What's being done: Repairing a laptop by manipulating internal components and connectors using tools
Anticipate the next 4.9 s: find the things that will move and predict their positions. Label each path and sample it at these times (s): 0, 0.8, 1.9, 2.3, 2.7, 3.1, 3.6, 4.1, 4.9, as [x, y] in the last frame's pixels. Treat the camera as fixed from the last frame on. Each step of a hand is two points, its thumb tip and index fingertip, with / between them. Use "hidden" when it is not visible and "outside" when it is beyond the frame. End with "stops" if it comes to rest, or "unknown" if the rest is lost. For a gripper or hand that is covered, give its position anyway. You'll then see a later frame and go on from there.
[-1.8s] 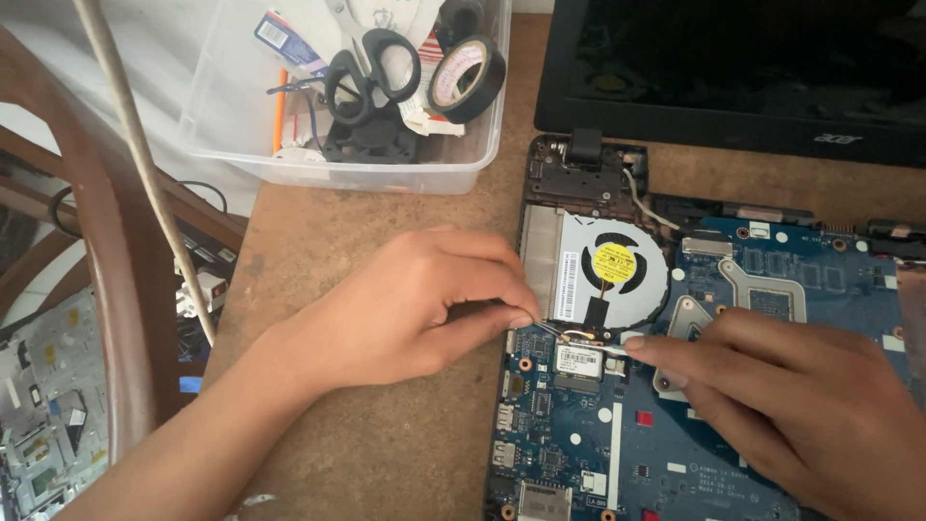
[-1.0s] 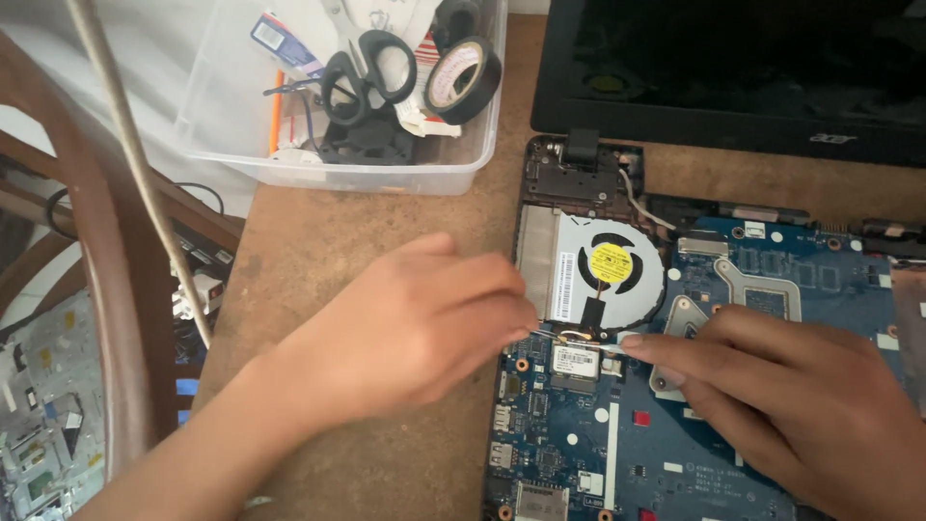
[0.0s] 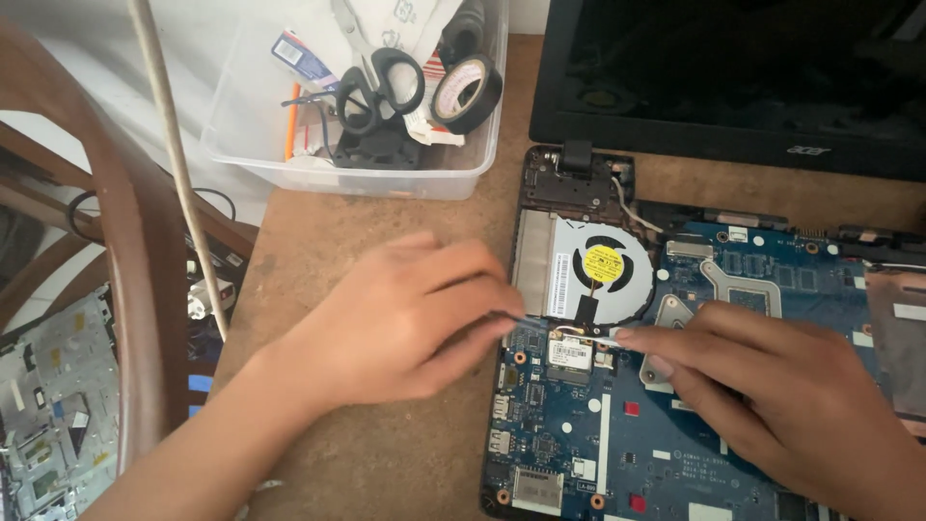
metal tweezers: [515, 318] [517, 325] [518, 312] [513, 307] [528, 312] [528, 307] [533, 309] [507, 311] [513, 298]
metal pry tool: [632, 346] [634, 356] [673, 366] [676, 366] [672, 357] [672, 352] [654, 357] [645, 341] [646, 325]
left hand: [511, 320]/[516, 309] [504, 321]/[515, 315] [508, 303]/[515, 299] [505, 308]/[517, 296] [517, 302]/[524, 300] [513, 294]/[519, 292] [518, 294]/[525, 292] [492, 306]/[499, 302] [519, 301]/[522, 293]
right hand: [675, 375]/[626, 325] [674, 382]/[626, 334] [693, 385]/[659, 331] [693, 383]/[664, 332] [686, 375]/[655, 324] [685, 368]/[654, 317] [673, 371]/[627, 321] [669, 364]/[631, 314] [668, 346]/[633, 306]

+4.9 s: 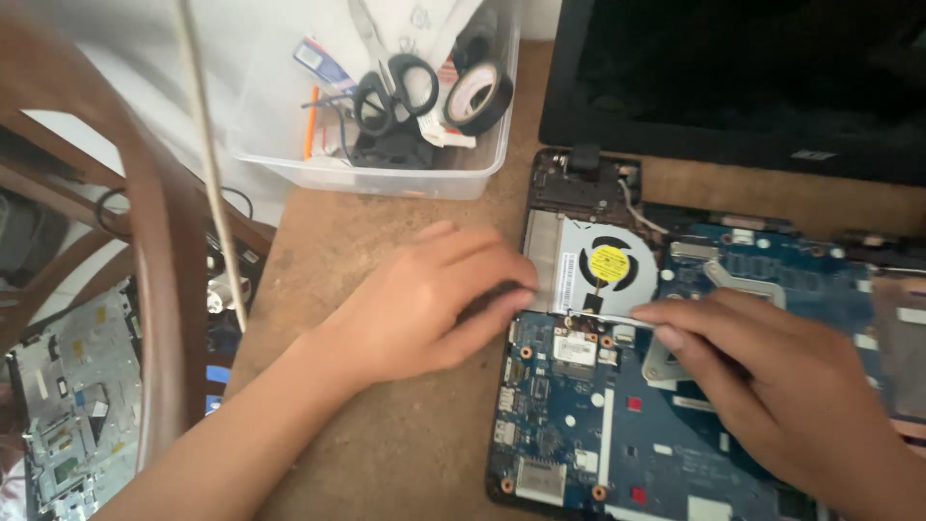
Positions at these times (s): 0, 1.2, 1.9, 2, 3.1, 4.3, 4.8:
metal tweezers: [521, 294] [508, 314] [635, 437] [670, 463] [627, 457] stops
metal pry tool: [651, 326] [685, 397] [666, 416] stops
green screwdriver: hidden outside outside outside outside [596, 324] [580, 316]
left hand: [526, 297]/[530, 289] [492, 335]/[482, 335] [662, 489]/[648, 454] [683, 516]/[677, 482] [529, 373]/[543, 337] [519, 373]/[547, 344] [518, 376]/[546, 329]
right hand: [673, 346]/[639, 307] [716, 451]/[685, 407] outside/[906, 361] outside outside [606, 324]/[656, 263] [576, 322]/[643, 244]

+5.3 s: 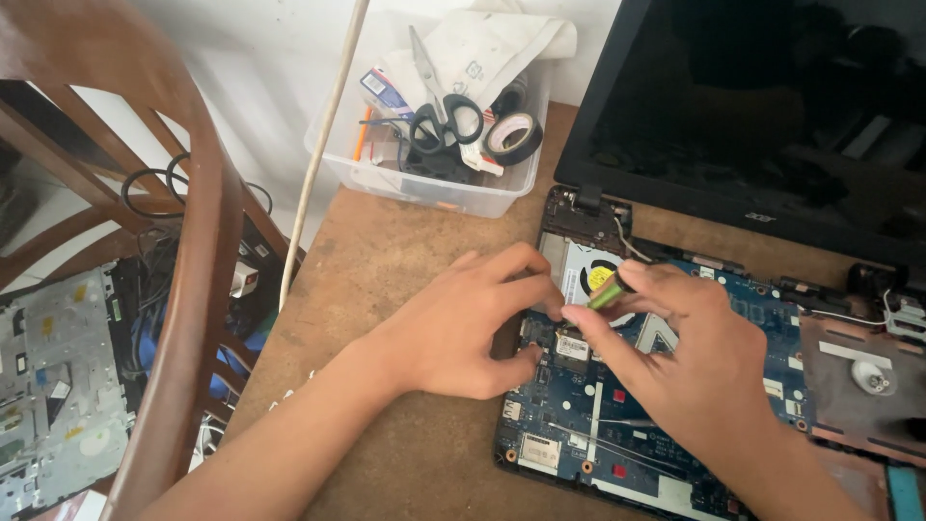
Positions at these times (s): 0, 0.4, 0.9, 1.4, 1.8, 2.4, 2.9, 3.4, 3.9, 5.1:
green screwdriver: [599, 298] [585, 300] [600, 299] [609, 295] [614, 301] [641, 306] [658, 312] [694, 302] [710, 271] [836, 434]
left hand: [530, 355]/[557, 319] [535, 356]/[549, 315] [538, 356]/[553, 312] [542, 358]/[556, 315] [539, 356]/[562, 319] [552, 358]/[564, 323] [556, 356]/[567, 322] [552, 353]/[571, 316] [608, 358]/[592, 323] [647, 419]/[648, 441]
right hand: [578, 323]/[633, 265] [585, 329]/[600, 261] [592, 325]/[595, 272] [592, 318]/[590, 258] [576, 333]/[599, 265] [599, 326]/[616, 266] [606, 331]/[625, 267] [632, 321]/[678, 237] [689, 272]/[724, 207] [671, 440]/[667, 420]

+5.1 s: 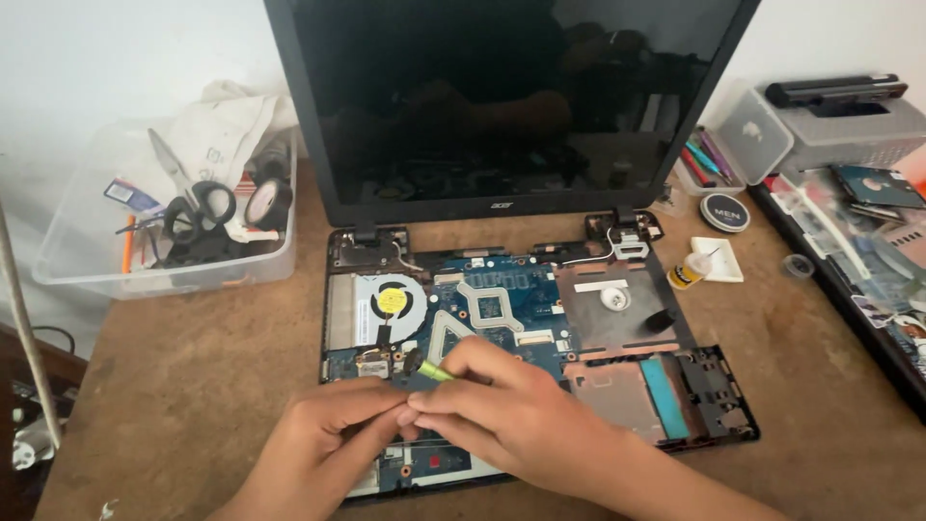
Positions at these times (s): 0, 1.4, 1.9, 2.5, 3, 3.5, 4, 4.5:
metal tweezers: [422, 443] [422, 443] [422, 443] [433, 442] [450, 443] [306, 367] [309, 360] [327, 359]
metal pry tool: [448, 408] [448, 408] [448, 408] [448, 408] [471, 396] [497, 319] [474, 302] [428, 292]
green screwdriver: [437, 373] [521, 270] [504, 305] [486, 342] [458, 371] stops
left hand: [409, 410]/[425, 428] [370, 388]/[381, 362] [340, 377]/[336, 352] [410, 460]/[398, 447] [429, 443]/[412, 443] [264, 402]/[294, 362] [280, 378]/[291, 370] [294, 373]/[300, 358]
right hand: [426, 420]/[418, 405] [535, 329]/[521, 307] [492, 305]/[458, 300] [516, 349]/[499, 335] [484, 403]/[485, 390] [519, 332]/[508, 319] [478, 318]/[459, 313] [423, 303]/[430, 282]

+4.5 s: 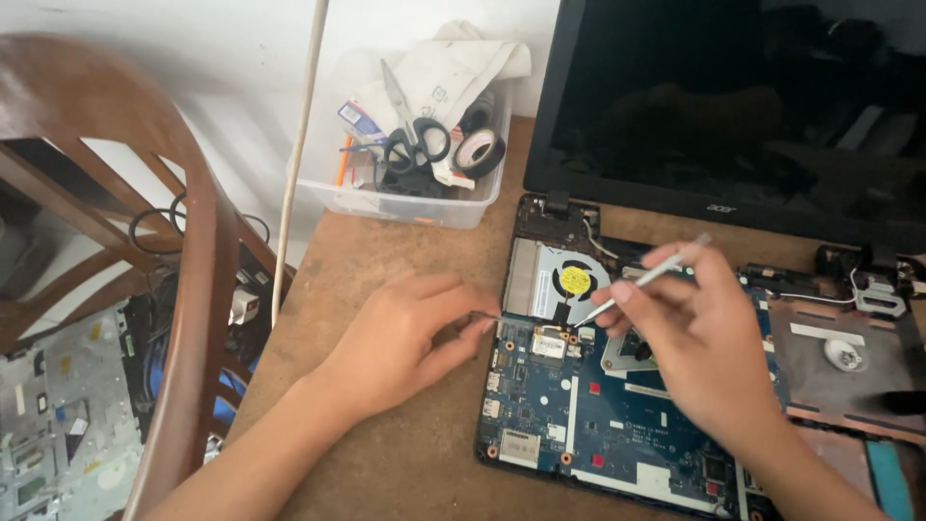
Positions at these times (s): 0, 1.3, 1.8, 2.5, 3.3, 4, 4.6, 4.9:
metal tweezers: [502, 318] [506, 319] [504, 321] [514, 325] [518, 324] [517, 322] [520, 324] [524, 317]
metal pry tool: [638, 282] [644, 362] [641, 365] [637, 375] [621, 352] [583, 341] [591, 346] [601, 345]
wifi card with white label: [548, 344] [548, 344] [548, 344] [548, 344] [548, 344] [550, 337] [555, 339] [570, 325]
left hand: [486, 324]/[494, 311] [495, 320]/[496, 315] [495, 319]/[493, 317] [505, 319]/[488, 331] [503, 314]/[482, 335] [499, 308]/[482, 333] [506, 322]/[494, 326] [507, 317]/[493, 322]
right hand: [622, 292]/[634, 271] [608, 363]/[625, 353] [608, 365]/[623, 352] [600, 374]/[604, 355] [596, 357]/[582, 342] [591, 363]/[576, 347] [601, 364]/[591, 358] [598, 367]/[589, 356]

